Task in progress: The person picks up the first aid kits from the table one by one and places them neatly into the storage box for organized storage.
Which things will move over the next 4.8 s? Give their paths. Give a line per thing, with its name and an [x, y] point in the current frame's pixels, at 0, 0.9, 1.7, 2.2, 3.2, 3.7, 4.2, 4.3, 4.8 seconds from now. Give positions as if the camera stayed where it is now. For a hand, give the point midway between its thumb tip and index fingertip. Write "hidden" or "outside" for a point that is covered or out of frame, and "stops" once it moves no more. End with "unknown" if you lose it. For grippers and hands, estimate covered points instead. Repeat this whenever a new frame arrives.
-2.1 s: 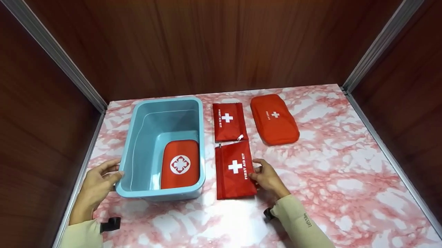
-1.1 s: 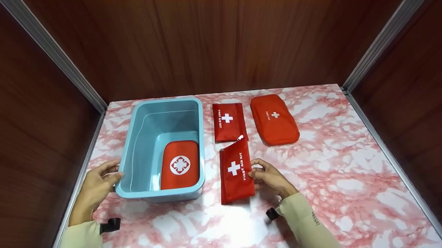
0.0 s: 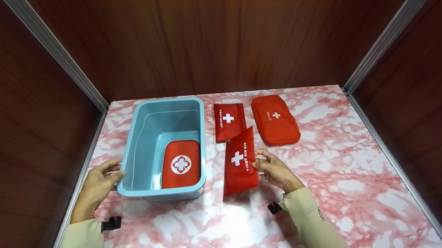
flat red first aid pouch: [240, 161] [242, 152] [237, 144] [234, 140] [224, 136] [213, 139] [204, 144] [194, 149] [180, 163]
right hand: [255, 158] [257, 148] [254, 139] [251, 134] [238, 129] [229, 131] [222, 136] [222, 137] [228, 133]

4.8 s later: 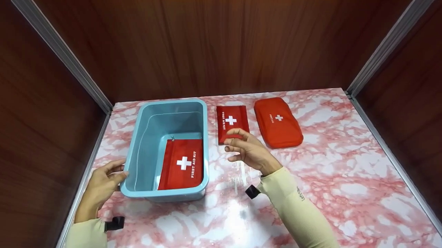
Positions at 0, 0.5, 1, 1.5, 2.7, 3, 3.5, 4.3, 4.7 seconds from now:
right hand: [231, 135] [237, 133] [243, 132] [247, 129] stops

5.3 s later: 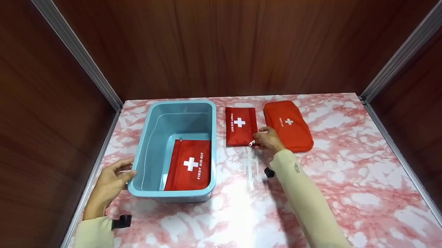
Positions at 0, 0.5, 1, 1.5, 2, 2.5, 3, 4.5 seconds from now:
right hand: [259, 132] [261, 133] [258, 136] [258, 139] [258, 141] [257, 137] [257, 139] [260, 137]

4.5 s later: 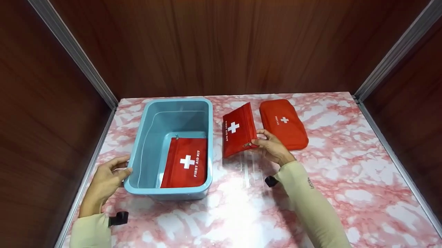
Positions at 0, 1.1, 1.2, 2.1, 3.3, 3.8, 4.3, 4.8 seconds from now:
flat red first aid pouch: [238, 130] [240, 123] [240, 123] [239, 116] [233, 116] [226, 118] [219, 124] [212, 129]
right hand: [257, 135] [260, 128] [260, 127] [261, 121] [257, 121] [250, 123] [243, 127] [235, 131]

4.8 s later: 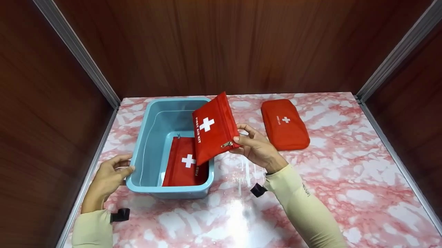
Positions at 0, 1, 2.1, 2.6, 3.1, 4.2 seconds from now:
flat red first aid pouch: [214, 128] [197, 144] [193, 155] stops
right hand: [236, 131] [216, 141] [224, 139] [239, 135] [253, 131] [268, 129]

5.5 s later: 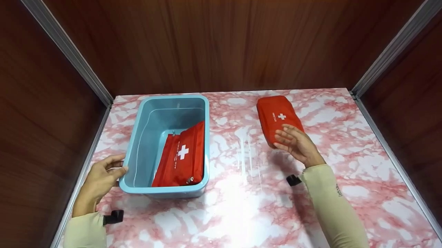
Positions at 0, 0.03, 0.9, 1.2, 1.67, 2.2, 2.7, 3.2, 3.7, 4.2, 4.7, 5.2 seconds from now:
right hand: [287, 125] [287, 125] [295, 128] [296, 127] [299, 128] [302, 128] [306, 130] [310, 128] [310, 130] [306, 134] [303, 135] [307, 134]

